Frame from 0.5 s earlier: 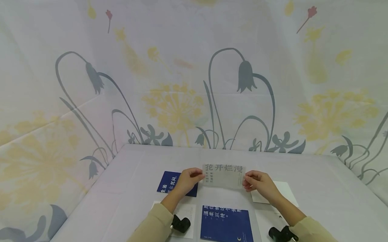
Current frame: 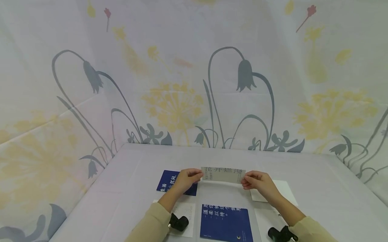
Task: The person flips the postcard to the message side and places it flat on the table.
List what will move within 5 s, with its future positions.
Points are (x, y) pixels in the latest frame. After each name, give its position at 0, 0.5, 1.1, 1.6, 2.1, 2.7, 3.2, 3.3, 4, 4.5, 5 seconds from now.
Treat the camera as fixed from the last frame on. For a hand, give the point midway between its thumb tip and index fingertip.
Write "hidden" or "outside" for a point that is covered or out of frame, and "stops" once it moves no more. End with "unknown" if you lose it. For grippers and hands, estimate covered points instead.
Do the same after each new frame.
white postcard with large gray characters: (223, 175) (222, 178) (223, 178) (224, 179) (223, 180) (223, 181) (222, 183) (222, 184) (222, 186) stops
left hand: (204, 173) (206, 174) (206, 173) (206, 174) (205, 174) (204, 175) (204, 179) stops
right hand: (244, 177) (245, 176) (244, 176) (244, 178) (244, 178) (244, 176) (242, 181) (241, 182) (240, 185) stops

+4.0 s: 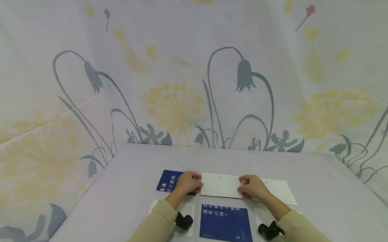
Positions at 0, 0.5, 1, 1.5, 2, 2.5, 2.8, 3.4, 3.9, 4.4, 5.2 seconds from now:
left hand: (204, 181) (204, 181) (204, 181) (205, 178) (203, 178) (205, 184) (205, 187) (206, 194) (206, 204) (207, 219) (208, 225)
right hand: (240, 184) (240, 185) (240, 185) (238, 181) (238, 181) (237, 185) (237, 189) (238, 195) (239, 207) (239, 223) (239, 230)

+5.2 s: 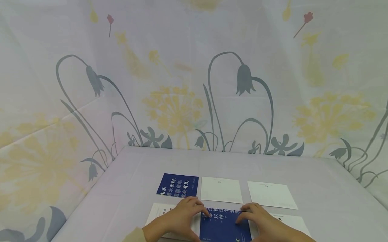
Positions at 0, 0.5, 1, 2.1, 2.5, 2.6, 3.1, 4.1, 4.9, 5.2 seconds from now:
blue postcard with a crescent moon: (226, 226) (225, 225) (225, 223) (224, 212) (225, 210) (225, 209) (225, 209) (225, 213) (224, 217) (224, 218)
left hand: (208, 228) (208, 228) (209, 221) (203, 204) stops
right hand: (239, 234) (240, 231) (241, 219) (247, 217) (250, 215) (250, 216) (251, 214) (252, 214) (248, 211) (247, 208)

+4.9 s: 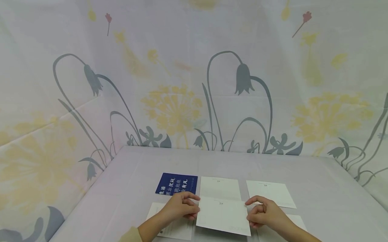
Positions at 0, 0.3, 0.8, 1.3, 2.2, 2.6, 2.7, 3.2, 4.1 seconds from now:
blue postcard with a crescent moon: (223, 216) (224, 217) (225, 223) (224, 226) (218, 224) stops
left hand: (202, 204) (202, 205) (202, 211) (202, 213) (202, 210) (198, 202) (196, 201) (185, 193) (169, 189)
right hand: (247, 210) (246, 207) (245, 214) (244, 217) (242, 214) (234, 204) (232, 203) (221, 197) (201, 190)

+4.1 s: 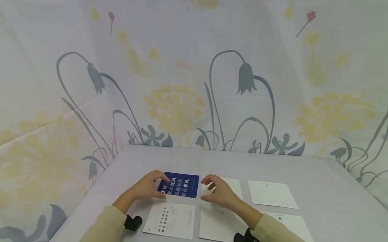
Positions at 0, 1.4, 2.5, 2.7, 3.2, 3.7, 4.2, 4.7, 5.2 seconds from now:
blue postcard with rows of white characters: (179, 185) (179, 184) (177, 182) (177, 180) (175, 177) (172, 176) (174, 176) (173, 176) (173, 179)
left hand: (171, 189) (165, 187) (166, 181) (164, 177) (159, 169) (158, 173) stops
right hand: (203, 189) (191, 191) (192, 179) (194, 175) (194, 179) (192, 180) (194, 178) stops

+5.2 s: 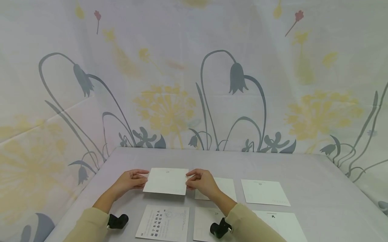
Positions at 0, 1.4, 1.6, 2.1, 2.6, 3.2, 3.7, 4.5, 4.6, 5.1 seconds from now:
white postcard with small text and a line drawing: (164, 223) (164, 223) (164, 223) (164, 223) (164, 223) (164, 223) (164, 223) (163, 221) (163, 220) (162, 211)
left hand: (151, 176) (154, 183) (154, 184) (153, 179) (152, 192) (147, 219) (147, 223) (148, 221) (148, 219) (147, 201)
right hand: (188, 179) (189, 183) (189, 183) (186, 181) (181, 194) (177, 216) (177, 228) (177, 219) (177, 214) (181, 205)

